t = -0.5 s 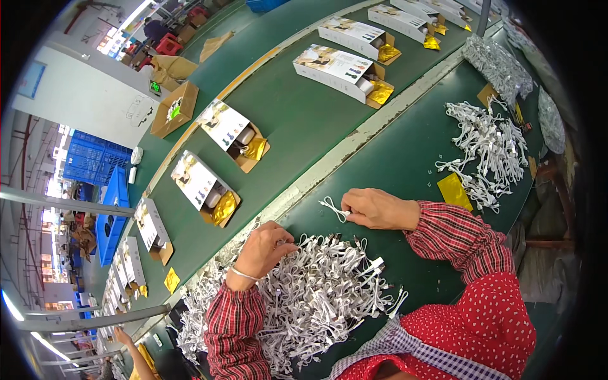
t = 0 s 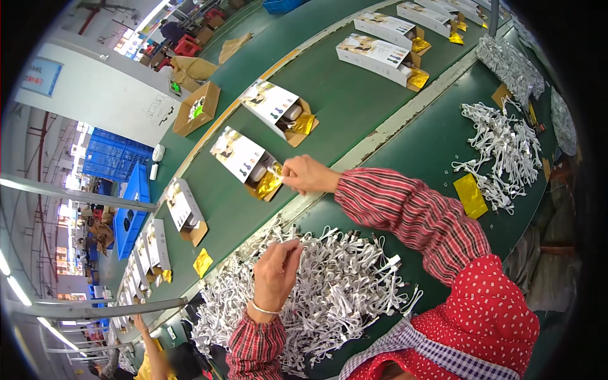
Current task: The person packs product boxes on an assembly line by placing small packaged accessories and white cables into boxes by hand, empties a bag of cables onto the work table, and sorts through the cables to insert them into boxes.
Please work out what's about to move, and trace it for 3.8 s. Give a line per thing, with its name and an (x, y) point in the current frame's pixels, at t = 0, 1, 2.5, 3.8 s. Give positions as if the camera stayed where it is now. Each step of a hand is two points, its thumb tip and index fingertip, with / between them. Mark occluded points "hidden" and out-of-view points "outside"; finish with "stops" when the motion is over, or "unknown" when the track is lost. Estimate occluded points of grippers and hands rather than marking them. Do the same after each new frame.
coiled white cable: hidden (294, 266) (267, 151) hidden
gold foil packet: (202, 263) (202, 263) (270, 199) (426, 30)
left hand: (300, 250)/(297, 243) (265, 277)/(261, 275) (262, 231)/(250, 221) (312, 261)/(306, 254)
right hand: (287, 180)/(291, 180) (315, 263)/(305, 257) (290, 181)/(291, 173) (356, 282)/(341, 275)

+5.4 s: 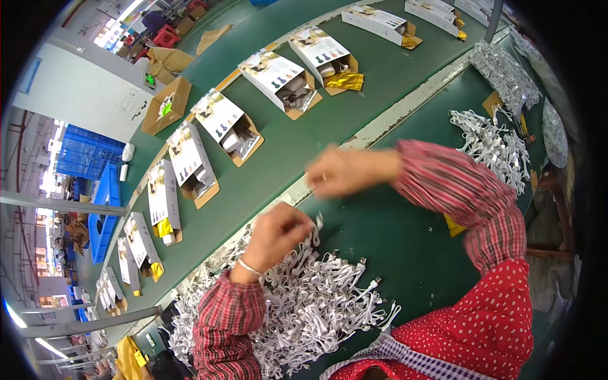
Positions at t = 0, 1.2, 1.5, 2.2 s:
coiled white cable: (315, 231) (270, 134) (272, 118) (272, 118)
coiled white cable: hidden hidden (294, 262) (282, 140)
left hand: (308, 226)/(304, 223) (312, 255)/(307, 250) (295, 258)/(291, 254) (284, 157)/(284, 152)
right hand: (320, 195)/(321, 190) (281, 141)/(290, 147) (279, 156)/(282, 159) (375, 287)/(370, 275)

